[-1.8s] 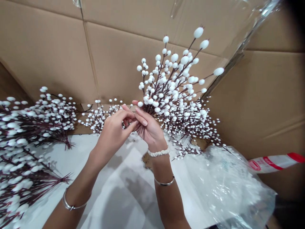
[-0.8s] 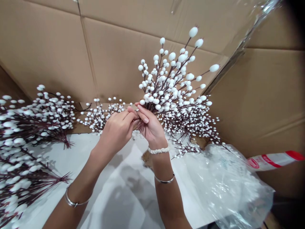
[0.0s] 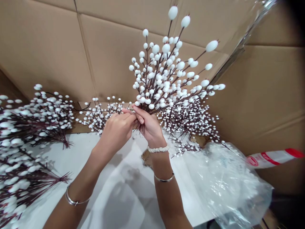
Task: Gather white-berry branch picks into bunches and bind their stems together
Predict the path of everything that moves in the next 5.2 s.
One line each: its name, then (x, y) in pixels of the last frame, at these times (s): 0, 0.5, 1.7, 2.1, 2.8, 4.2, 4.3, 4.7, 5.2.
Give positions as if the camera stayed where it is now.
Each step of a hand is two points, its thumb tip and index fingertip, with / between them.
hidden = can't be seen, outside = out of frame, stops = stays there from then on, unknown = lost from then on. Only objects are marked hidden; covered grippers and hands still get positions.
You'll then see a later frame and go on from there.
bunch of white-berry branch picks: (162, 78) (165, 78) (168, 76) (169, 78) (171, 86) (165, 90) (165, 90) (167, 90) (168, 89)
left hand: (133, 121)/(134, 124) (136, 121)/(137, 123) (139, 121)/(138, 126) (141, 119)/(137, 126) (136, 118)/(141, 116) (139, 120)/(144, 120) (139, 120)/(144, 119) (140, 120)/(144, 119) (145, 127)/(138, 126)
right hand: (133, 107)/(137, 111) (136, 105)/(144, 115) (137, 104)/(143, 110) (139, 105)/(145, 110) (143, 103)/(146, 105) (145, 103)/(148, 102) stops

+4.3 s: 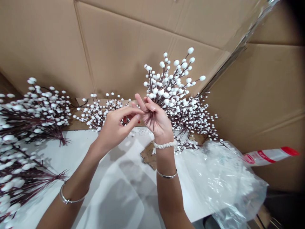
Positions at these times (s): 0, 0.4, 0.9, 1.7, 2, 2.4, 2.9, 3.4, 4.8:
left hand: (140, 116)/(144, 116) (141, 117)/(144, 116) (146, 124)/(139, 123) (139, 124)/(135, 124) (141, 121)/(136, 123) (142, 123)/(138, 124) (143, 124)/(138, 124) (146, 126)/(138, 124) (142, 119)/(135, 119)
right hand: (146, 99)/(150, 99) (147, 100)/(151, 99) (147, 99)/(150, 100) (144, 100)/(151, 104) (145, 99)/(155, 109) (147, 100)/(156, 106) (147, 100)/(157, 108) (146, 100)/(156, 109) (141, 99)/(147, 109)

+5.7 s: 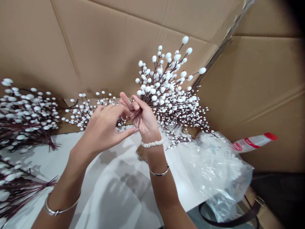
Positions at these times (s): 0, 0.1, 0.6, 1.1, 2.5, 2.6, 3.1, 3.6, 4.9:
bunch of white-berry branch picks: (161, 81) (160, 81) (148, 81) (144, 75) (141, 77) (141, 77) (142, 76) (141, 78) (144, 77)
left hand: (138, 129)/(129, 118) (137, 128)/(129, 118) (127, 126)/(119, 114) (126, 129)/(115, 115) (126, 129)/(113, 117) (126, 128)/(114, 116) (127, 122)/(114, 117) (126, 125)/(112, 117) (131, 131)/(113, 114)
right hand: (132, 97)/(140, 109) (132, 97)/(141, 109) (127, 100)/(132, 101) (123, 102)/(128, 103) (119, 102)/(127, 105) (119, 102)/(128, 107) (121, 101)/(127, 105) (120, 102)/(127, 106) (121, 101)/(127, 103)

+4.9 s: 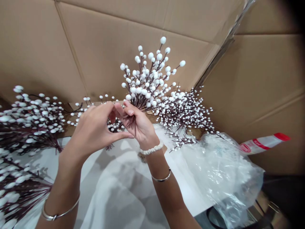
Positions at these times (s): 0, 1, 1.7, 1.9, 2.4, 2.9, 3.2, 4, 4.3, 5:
bunch of white-berry branch picks: (147, 80) (149, 79) (142, 74) (140, 73) (137, 70) (138, 69) (140, 70) (139, 72) (138, 72) (134, 74)
left hand: (135, 133)/(117, 117) (130, 126)/(118, 116) (126, 128)/(113, 120) (125, 127)/(114, 121) (125, 129)/(114, 117) (123, 132)/(118, 109) (124, 130)/(117, 117) (124, 131)/(114, 120) (125, 132)/(113, 121) (126, 133)/(113, 121)
right hand: (125, 104)/(130, 106) (124, 102)/(133, 111) (117, 103)/(121, 110) (117, 103)/(117, 106) (116, 102)/(111, 108) (118, 104)/(110, 105) (119, 104)/(112, 105) (119, 105)/(114, 105) stops

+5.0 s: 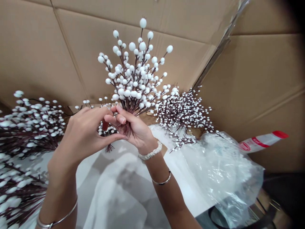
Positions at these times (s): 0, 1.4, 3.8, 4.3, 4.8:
bunch of white-berry branch picks: (133, 78) (134, 78) (146, 70) (140, 72) (142, 65)
right hand: (116, 108)/(113, 109) (117, 108)/(113, 109) (126, 99)/(117, 106) (123, 102)/(113, 108) (117, 107)/(114, 109)

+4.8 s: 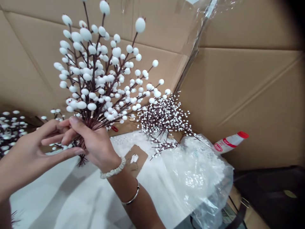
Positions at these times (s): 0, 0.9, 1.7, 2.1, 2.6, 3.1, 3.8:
bunch of white-berry branch picks: (98, 76) (129, 80) (125, 79) (123, 79) (117, 82) (116, 82) (176, 75)
left hand: (81, 143)/(73, 128) (87, 141)/(88, 140) (85, 141)/(84, 138) (84, 140)/(83, 138) (73, 137)/(78, 135) (73, 136)/(77, 136) (125, 165)/(120, 157)
right hand: (71, 121)/(61, 126) (93, 107)/(87, 112) (92, 107)/(85, 112) (93, 108)/(84, 113) (92, 111)/(80, 114) (90, 109)/(77, 115) (141, 101)/(135, 108)

